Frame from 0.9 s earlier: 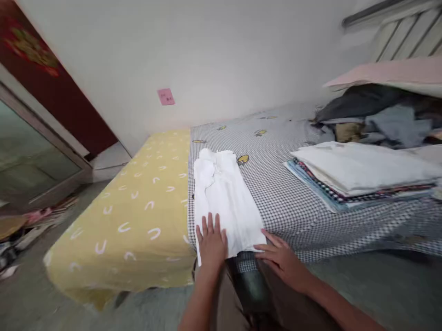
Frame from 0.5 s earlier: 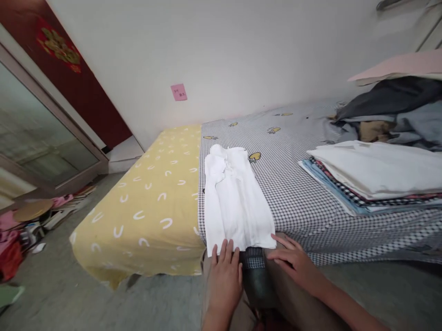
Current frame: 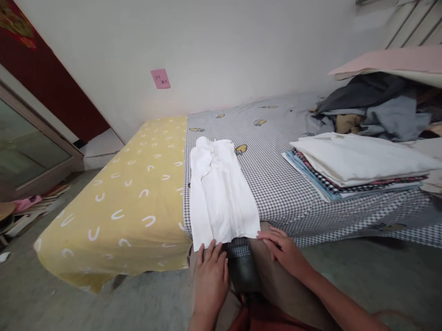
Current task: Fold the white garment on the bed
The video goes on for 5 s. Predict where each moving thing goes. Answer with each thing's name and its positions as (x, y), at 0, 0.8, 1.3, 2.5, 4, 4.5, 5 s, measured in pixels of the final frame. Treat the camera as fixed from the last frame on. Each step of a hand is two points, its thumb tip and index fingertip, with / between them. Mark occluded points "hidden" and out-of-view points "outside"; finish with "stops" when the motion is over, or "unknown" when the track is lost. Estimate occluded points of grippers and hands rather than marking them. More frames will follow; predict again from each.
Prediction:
white garment with ties: (222, 193) (222, 193) (222, 193) (223, 195) (246, 254) (230, 200) (229, 202)
left hand: (224, 259)/(229, 252) (223, 257)/(230, 255) (214, 256)/(219, 252) (194, 230)/(208, 219) (201, 294)/(207, 293) (201, 172)/(205, 176) (203, 174)/(202, 178)
right hand: (266, 239)/(257, 238) (270, 234)/(262, 233) (271, 235)/(263, 233) (253, 213)/(236, 212) unknown

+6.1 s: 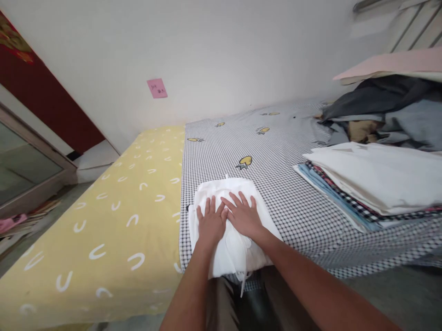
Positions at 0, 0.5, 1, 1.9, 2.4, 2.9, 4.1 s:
left hand: (225, 209)/(223, 200) (211, 203)/(208, 194) (211, 204)/(205, 194) (209, 205)/(202, 195) (208, 205)/(198, 198) (208, 207)/(196, 200) (161, 258)/(175, 245)
right hand: (227, 210)/(222, 198) (226, 210)/(223, 199) (232, 207)/(226, 201) (239, 202)/(237, 191) (239, 202)/(237, 192) (239, 202)/(237, 191) (255, 249)/(246, 222)

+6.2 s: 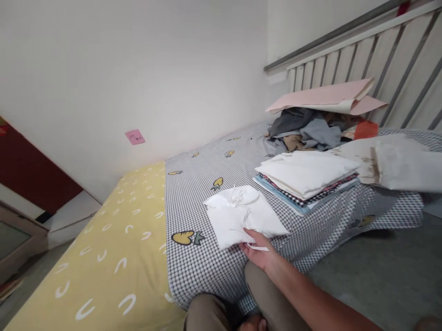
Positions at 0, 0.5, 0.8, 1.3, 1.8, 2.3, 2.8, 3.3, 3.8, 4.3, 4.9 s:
white garment with ties: (242, 215) (242, 225) (244, 225) (241, 224) (242, 226) (244, 231) stops
right hand: (241, 229)/(244, 226) (283, 235)/(284, 234) (291, 219)/(290, 207) (241, 210)/(240, 200) stops

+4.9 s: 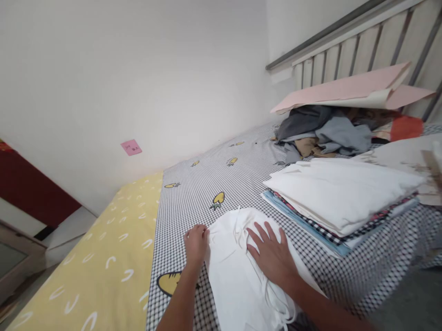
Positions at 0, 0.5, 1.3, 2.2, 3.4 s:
white garment with ties: (253, 271) (251, 273) (253, 270) (253, 270) (259, 282)
right hand: (251, 244)/(247, 230) (250, 243)/(247, 229) (296, 239)/(285, 226) (302, 304)/(309, 301) (312, 314)/(275, 282)

